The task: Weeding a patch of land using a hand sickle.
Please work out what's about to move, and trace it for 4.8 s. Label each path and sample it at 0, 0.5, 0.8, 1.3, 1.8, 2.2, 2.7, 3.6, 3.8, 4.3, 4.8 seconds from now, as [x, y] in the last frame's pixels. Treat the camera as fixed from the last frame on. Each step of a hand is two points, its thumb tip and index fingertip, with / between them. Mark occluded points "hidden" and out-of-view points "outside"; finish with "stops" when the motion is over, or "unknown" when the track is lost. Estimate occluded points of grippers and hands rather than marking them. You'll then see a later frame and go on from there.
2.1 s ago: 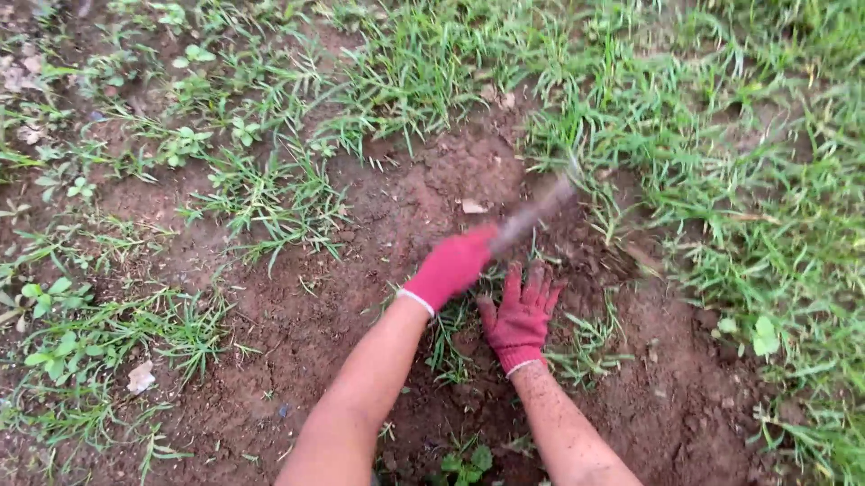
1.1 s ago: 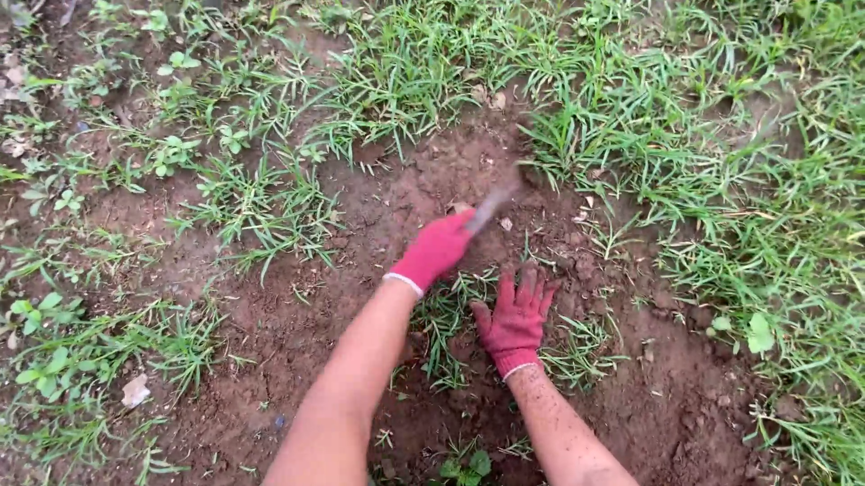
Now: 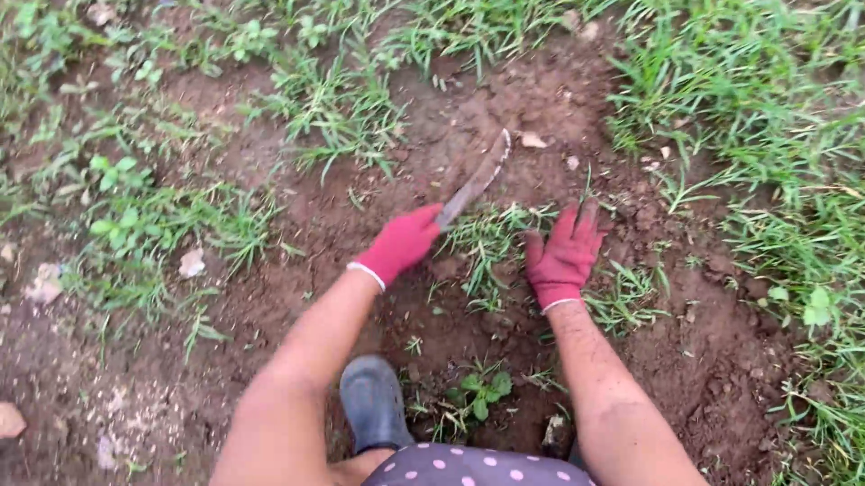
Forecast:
curved hand sickle: [473, 185] [403, 211] [436, 240] [405, 200] [443, 256] [448, 238] [444, 196] [458, 217] [412, 143] [480, 240] [458, 225]
bunch of cut grass: [489, 246] [565, 249] [557, 242] [557, 238] [559, 235] [552, 230] [552, 230] [529, 268] [530, 270] [527, 261] [506, 289]
left hand: [436, 230]/[438, 213] [344, 250]/[348, 250] [396, 270]/[387, 277] [374, 260]/[372, 265] [406, 259]/[400, 265] [401, 254]/[428, 245] [406, 231]/[402, 236] [428, 234]/[415, 242] [407, 200]/[397, 217] [442, 249]/[432, 256] [414, 237]/[400, 243]
right hand: [526, 232]/[569, 202] [472, 237]/[475, 228] [485, 236]/[485, 235] [490, 239]/[491, 241] [499, 244]/[497, 244] [507, 264]/[502, 265] [499, 301]/[496, 299] [499, 292]/[503, 290] [503, 282]/[507, 281] [499, 284]/[503, 284] [509, 278]/[513, 279]

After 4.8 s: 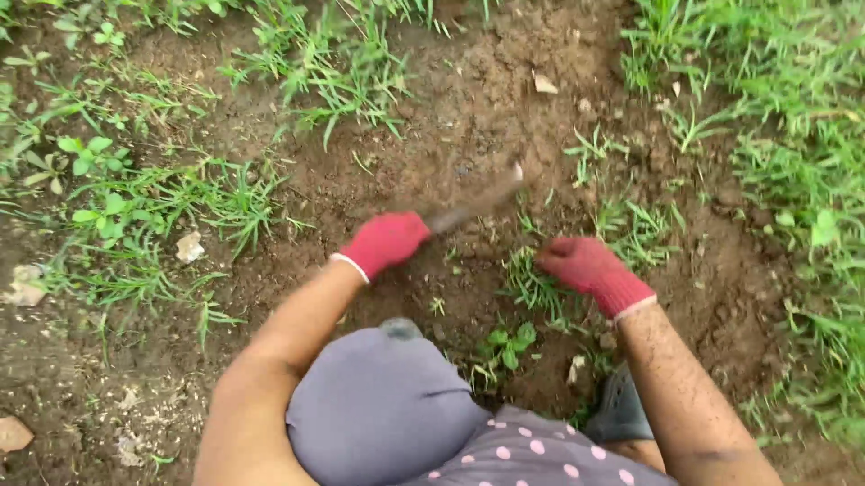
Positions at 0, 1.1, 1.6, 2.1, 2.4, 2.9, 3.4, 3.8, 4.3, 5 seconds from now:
curved hand sickle: [473, 207] [444, 255] [481, 243] [461, 251] [396, 160] [433, 219] [506, 62] [500, 56] [585, 98] [578, 116]
bunch of cut grass: [538, 277] [546, 297] [550, 333] [564, 359] stops
left hand: [426, 224]/[410, 230] [397, 272]/[377, 280] [433, 270]/[415, 277] [402, 276]/[390, 280] [344, 207]/[328, 222] [384, 242]/[356, 251] [510, 119]/[527, 137] [525, 130]/[507, 109] [556, 148]/[559, 120] [555, 166]/[558, 139]
right hand: [538, 263]/[538, 262] [513, 225]/[518, 205] [531, 318]/[538, 300] [543, 201]/[563, 189] [515, 302]/[516, 272] [565, 238]/[592, 215] [620, 205]/[662, 182] [602, 201]/[644, 178] [593, 204]/[631, 182] [596, 199]/[631, 180]

